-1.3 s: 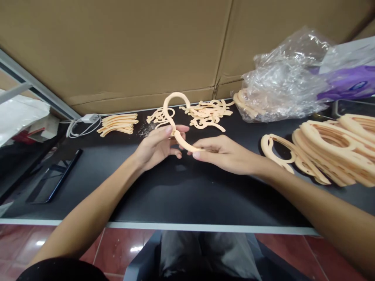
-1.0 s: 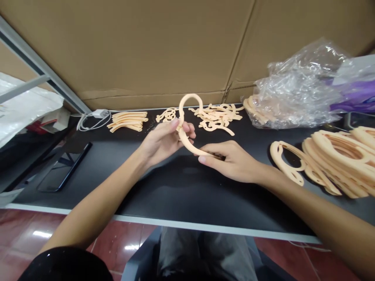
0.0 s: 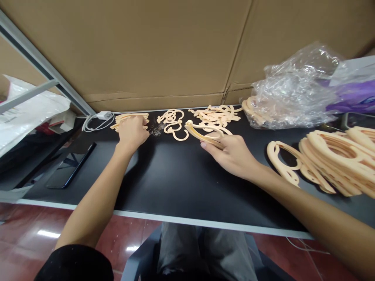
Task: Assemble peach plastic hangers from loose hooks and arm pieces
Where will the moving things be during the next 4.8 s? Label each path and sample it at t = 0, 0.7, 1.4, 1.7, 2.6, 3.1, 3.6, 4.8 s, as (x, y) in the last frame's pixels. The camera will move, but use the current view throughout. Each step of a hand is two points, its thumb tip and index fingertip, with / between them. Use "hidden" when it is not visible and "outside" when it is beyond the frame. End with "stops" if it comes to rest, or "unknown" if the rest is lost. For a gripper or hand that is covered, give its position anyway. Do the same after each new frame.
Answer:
peach hanger hook with arm attached: (198, 130) (192, 140) (152, 109) (170, 106) (196, 140) (195, 139) (194, 148) (199, 144)
peach curved hanger arm: hidden (176, 168) (176, 168) (170, 171) (205, 161) (209, 147) (210, 153) (212, 152)
left hand: (143, 132)/(145, 125) (199, 145)/(198, 141) (144, 81)/(156, 113) (178, 109)/(177, 116) (197, 149)/(199, 147) (197, 147)/(197, 146) (200, 153)/(203, 153) (198, 152)/(206, 149)
right hand: (203, 144)/(213, 153) (201, 147)/(204, 157) (207, 140)/(205, 146) (189, 176)/(177, 168) (199, 161)/(196, 161) (210, 145)/(205, 151) (211, 151)/(209, 157) (212, 149)/(215, 160)

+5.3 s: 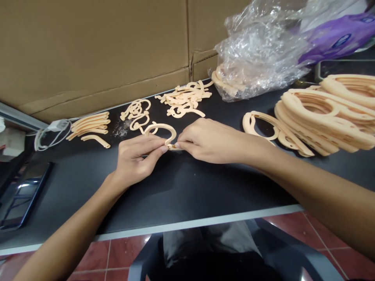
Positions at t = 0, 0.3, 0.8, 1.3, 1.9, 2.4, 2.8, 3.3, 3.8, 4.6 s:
peach curved hanger arm: (179, 148) (179, 146) (178, 145) (178, 145) (178, 149) (177, 148) (178, 147) (204, 160) (203, 165) (202, 166)
right hand: (181, 143)/(189, 156) (182, 141)/(190, 153) (183, 141)/(191, 152) (183, 141)/(191, 152) (181, 145)/(192, 154) (178, 146)/(188, 154) (175, 149)/(177, 153) (172, 157)/(185, 165) (179, 153)/(191, 165) (178, 156)/(189, 164)

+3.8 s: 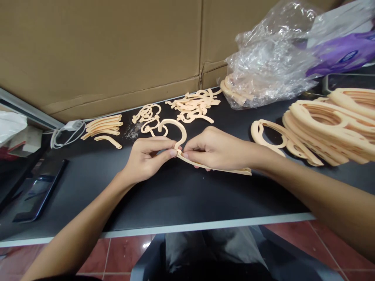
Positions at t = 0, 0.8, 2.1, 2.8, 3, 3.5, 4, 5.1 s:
peach hanger hook with arm attached: (179, 144) (178, 146) (181, 151) (181, 148) (180, 146) (156, 127) (173, 150) (162, 171)
peach curved hanger arm: (214, 168) (212, 169) (213, 171) (215, 166) (213, 164) (186, 144) (194, 181) (197, 172)
peach notched hanger end piece: hidden hidden hidden hidden hidden hidden (199, 124) (196, 133)
left hand: (179, 152)/(182, 152) (177, 153)/(181, 153) (182, 161)/(180, 168) (182, 158)/(184, 157) (182, 156)/(182, 155) (164, 136)/(162, 132) (172, 153)/(173, 153) (186, 174)/(187, 177)
right hand: (190, 155)/(202, 168) (189, 158)/(200, 167) (188, 160)/(204, 165) (186, 157)/(196, 166) (184, 156)/(193, 166) (200, 116)/(194, 121) (202, 123)/(202, 123) (192, 136)/(195, 135)

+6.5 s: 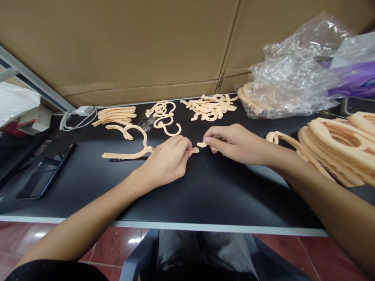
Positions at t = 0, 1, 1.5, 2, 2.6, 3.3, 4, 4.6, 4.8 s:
peach hanger hook with arm attached: (146, 148) (151, 143) (153, 142) (153, 141) (152, 141) (153, 142) (150, 145) (149, 113) (157, 89)
peach curved hanger arm: (182, 151) (180, 154) (179, 155) (179, 155) (178, 155) (178, 157) (177, 156) (177, 132) (181, 118)
peach notched hanger end piece: (206, 144) (213, 156) (210, 157) (207, 157) (204, 158) (201, 160) (201, 160) (210, 135) (215, 131)
left hand: (186, 152)/(188, 155) (191, 156)/(191, 160) (192, 157)/(193, 163) (192, 157)/(193, 164) (190, 157)/(192, 164) (189, 159)/(191, 165) (188, 158)/(196, 162) (190, 151)/(199, 144) (195, 150)/(192, 147)
right hand: (206, 141)/(208, 149) (207, 152)/(211, 160) (206, 153)/(206, 160) (205, 152)/(208, 161) (208, 154)/(211, 164) (205, 157)/(214, 167) (203, 157)/(213, 169) (207, 134)/(206, 141) (207, 128)/(207, 134)

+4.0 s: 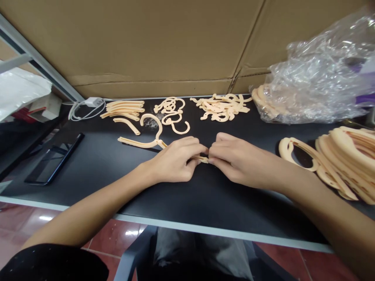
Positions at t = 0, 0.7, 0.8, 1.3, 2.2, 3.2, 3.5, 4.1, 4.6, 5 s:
peach hanger hook with arm attached: (158, 140) (159, 108) (170, 83) (161, 84) (199, 119) (179, 136) (171, 141) (166, 139) (161, 145) (160, 146)
peach curved hanger arm: (184, 155) (187, 129) (192, 115) (179, 121) (182, 156) hidden hidden hidden (135, 168) (137, 166)
peach notched hanger end piece: (209, 160) (221, 135) (228, 132) (210, 146) (131, 214) (109, 167) (114, 174) (112, 167) (106, 166) (103, 166)
peach notched hanger end piece: hidden hidden hidden hidden hidden hidden hidden (227, 132) (221, 145) (223, 148)
left hand: (195, 157)/(203, 162) (199, 150)/(210, 144) (204, 149)/(202, 147) (187, 119)/(173, 134) (193, 160)/(174, 153) (191, 136)/(176, 149) (208, 160)/(205, 157) (205, 161)/(200, 158) (198, 158)/(199, 160) (202, 156)/(200, 158)
right hand: (211, 158)/(221, 171) (218, 134)/(216, 141) (219, 127)/(218, 134) (208, 145)/(203, 153) (221, 129)/(215, 121) (204, 149)/(205, 150) (205, 157)/(206, 160) (235, 131)/(221, 131) (224, 141)/(209, 141) (221, 148)/(213, 151)

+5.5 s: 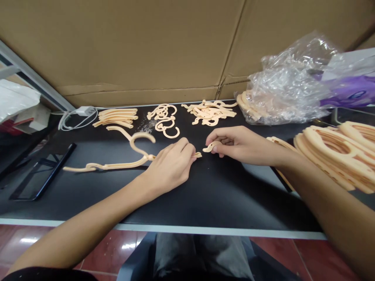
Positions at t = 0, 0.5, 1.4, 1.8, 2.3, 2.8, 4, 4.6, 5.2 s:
peach hanger hook with arm attached: (146, 156) (151, 156) (151, 153) (151, 150) (151, 150) (152, 149) (149, 151) (150, 150) (149, 153)
peach curved hanger arm: (124, 165) (128, 165) (130, 160) (131, 157) (132, 157) (133, 157) (127, 156) (127, 158) (128, 160)
peach notched hanger end piece: (83, 169) (87, 167) (93, 161) (98, 156) (99, 155) (102, 155) (91, 156) stops
peach notched hanger end piece: (212, 146) (209, 153) (210, 156) (210, 157) (204, 159) (204, 160) (209, 152) (207, 152) (205, 156)
left hand: (193, 156)/(191, 159) (195, 159)/(194, 162) (196, 160)/(194, 165) (196, 160)/(195, 164) (196, 160)/(194, 165) (195, 159)/(193, 165) (193, 155)/(198, 149) (193, 157)/(193, 158) (193, 158)/(193, 163)
right hand: (211, 148)/(208, 150) (208, 151)/(203, 156) (208, 155)/(206, 161) (209, 154)/(205, 161) (211, 156)/(212, 167) (213, 157)/(209, 165) (205, 155)/(202, 156) (205, 152)/(202, 157) (207, 152)/(206, 157)

